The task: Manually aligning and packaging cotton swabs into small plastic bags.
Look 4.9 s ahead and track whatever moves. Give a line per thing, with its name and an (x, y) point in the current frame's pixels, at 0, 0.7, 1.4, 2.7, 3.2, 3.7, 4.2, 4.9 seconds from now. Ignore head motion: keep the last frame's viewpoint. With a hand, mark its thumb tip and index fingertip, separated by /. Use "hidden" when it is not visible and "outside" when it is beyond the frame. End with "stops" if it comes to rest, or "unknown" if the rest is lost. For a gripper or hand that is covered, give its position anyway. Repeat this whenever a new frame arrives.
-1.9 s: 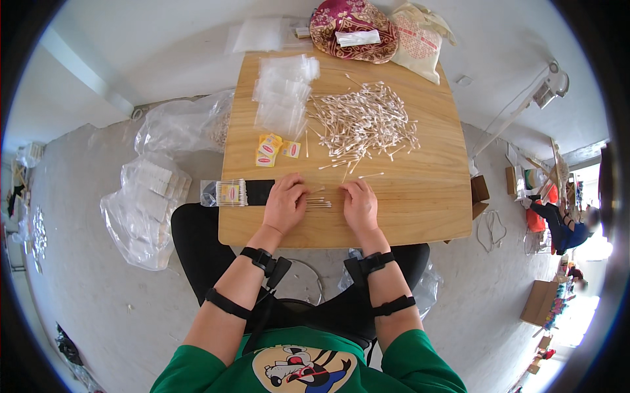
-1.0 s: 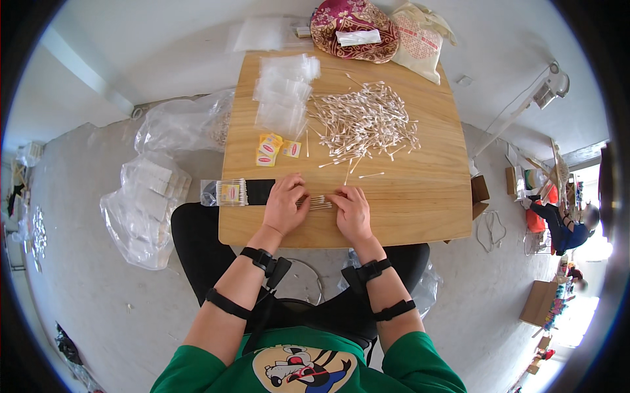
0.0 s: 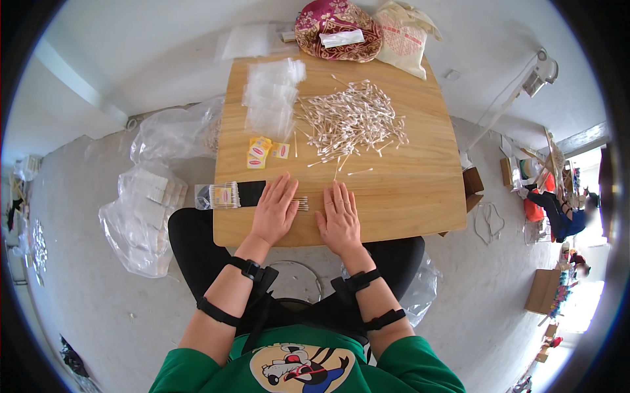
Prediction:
single cotton swab: (360, 172) (359, 172) (301, 191) hidden hidden hidden hidden hidden
single cotton swab: (295, 143) (295, 143) (295, 143) (295, 143) (295, 143) (303, 151) (304, 186) (303, 185)
left hand: (296, 201)/(294, 181) (299, 211)/(296, 186) (296, 222)/(288, 188) (300, 215)/(293, 189) (298, 208)/(288, 184) (299, 212)/(300, 194) (296, 212)/(295, 198) (292, 208)/(290, 193)
right hand: (316, 213)/(327, 188) (360, 187)/(361, 178) (315, 194)/(312, 191) (305, 170)/(304, 166) (308, 186)/(310, 184) (313, 164)/(313, 157) (321, 193)/(320, 191) (309, 203)/(309, 201)

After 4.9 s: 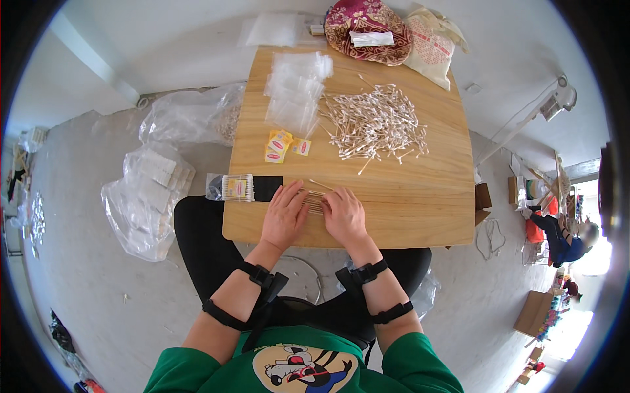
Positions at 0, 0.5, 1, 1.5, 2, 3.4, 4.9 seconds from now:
single cotton swab: (365, 165) (365, 165) (365, 165) (371, 162) (330, 180) hidden hidden
right hand: (325, 203)/(326, 202) (326, 204)/(327, 203) (334, 195)/(333, 192) (360, 176)/(363, 173) (345, 190)/(344, 186) (328, 211)/(325, 191) (334, 214)/(326, 202)

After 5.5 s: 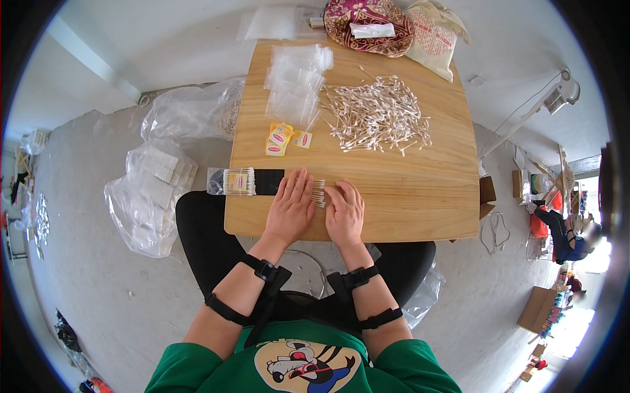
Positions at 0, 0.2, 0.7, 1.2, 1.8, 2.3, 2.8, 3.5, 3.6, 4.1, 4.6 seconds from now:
single cotton swab: hidden hidden hidden (317, 183) (391, 191) hidden hidden hidden hidden hidden hidden
single cotton swab: hidden hidden hidden hidden hidden hidden hidden (362, 151) (349, 161) (321, 182) hidden
right hand: (332, 204)/(327, 190) (332, 202)/(328, 189) (331, 199)/(328, 186) (328, 183)/(327, 182) (402, 202)/(403, 200) (495, 194)/(497, 195) (363, 156)/(367, 149) (364, 159)/(368, 159) (360, 167)/(363, 168) (327, 182)/(330, 183) (319, 205)/(325, 178)

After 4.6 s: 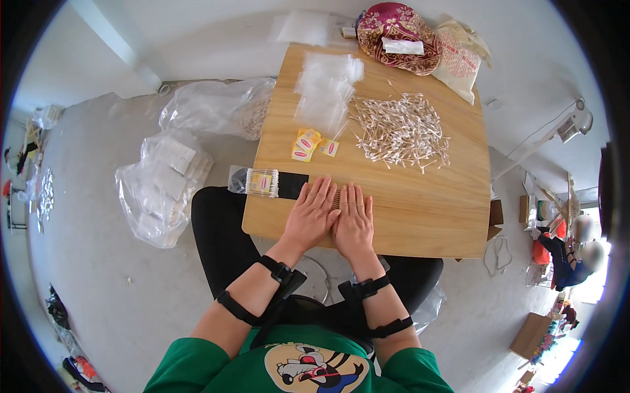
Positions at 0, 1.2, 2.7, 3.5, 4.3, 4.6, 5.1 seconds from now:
small clear swab bag with yellow label: (258, 182) hidden (259, 182) (267, 186) (257, 185) (253, 185) (228, 192)
row of cotton swabs: (336, 199) (282, 189) (265, 184) (273, 187) (260, 186) hidden hidden
right hand: (336, 213)/(345, 188) (293, 202)/(297, 176) (283, 176)/(287, 159) (270, 206)/(289, 171) (256, 207)/(275, 173) (246, 208)/(265, 175) (227, 219)/(236, 179)

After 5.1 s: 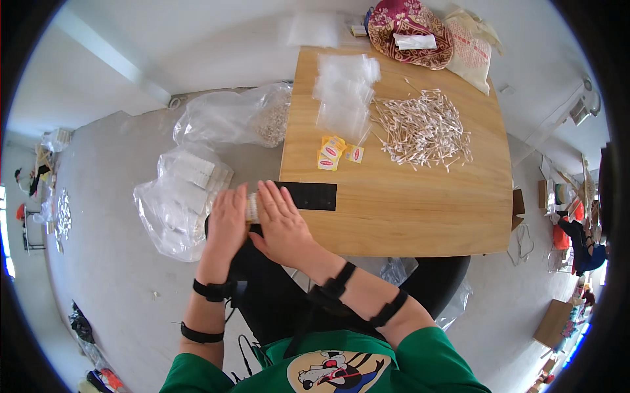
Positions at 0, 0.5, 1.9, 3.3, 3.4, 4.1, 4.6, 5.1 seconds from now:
small clear swab bag with yellow label: (253, 207) (368, 240) (372, 265) (362, 234) (361, 234) (360, 237) (360, 239) (369, 234)
left hand: (243, 212)/(246, 185) (363, 248)/(368, 219) (375, 287)/(383, 275) (355, 218)/(359, 217) (355, 218)/(358, 217) (359, 219)/(359, 219) (360, 223)/(359, 224) (364, 230)/(360, 227)
right hand: (255, 234)/(261, 193) (373, 255)/(377, 252) (389, 260)/(391, 256) (377, 223)/(378, 223) (377, 222)/(378, 222) (370, 226)/(375, 222) (371, 228)/(374, 225) (379, 229)/(383, 228)

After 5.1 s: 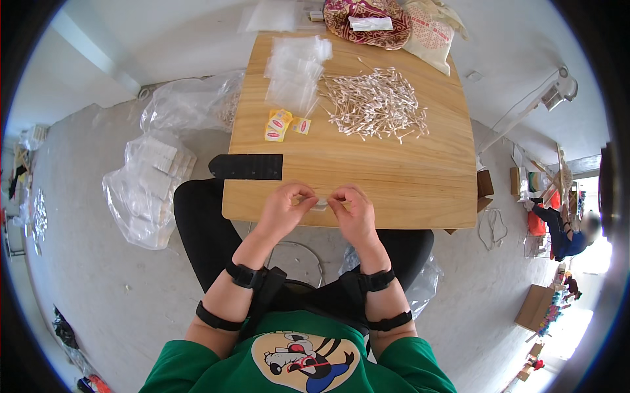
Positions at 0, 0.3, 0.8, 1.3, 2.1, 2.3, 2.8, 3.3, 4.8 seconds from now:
small clear swab bag with yellow label: (320, 204) (320, 202) (316, 208) (318, 211) (322, 226) (320, 226) (319, 206) stops
left hand: (315, 200)/(311, 198) (307, 201)/(302, 199) (315, 204)/(310, 202) (316, 204)/(314, 201) (315, 206)/(312, 206) (318, 209)/(316, 210) (311, 199)/(306, 200) (313, 203)/(311, 198) (314, 201)/(315, 195)
right hand: (330, 200)/(334, 198) (330, 201)/(334, 197) (322, 204)/(326, 205) (322, 206)/(326, 206) (325, 209)/(327, 209) (324, 211)/(327, 209) (333, 198)/(337, 199) (323, 203)/(324, 198) (327, 197)/(334, 201)

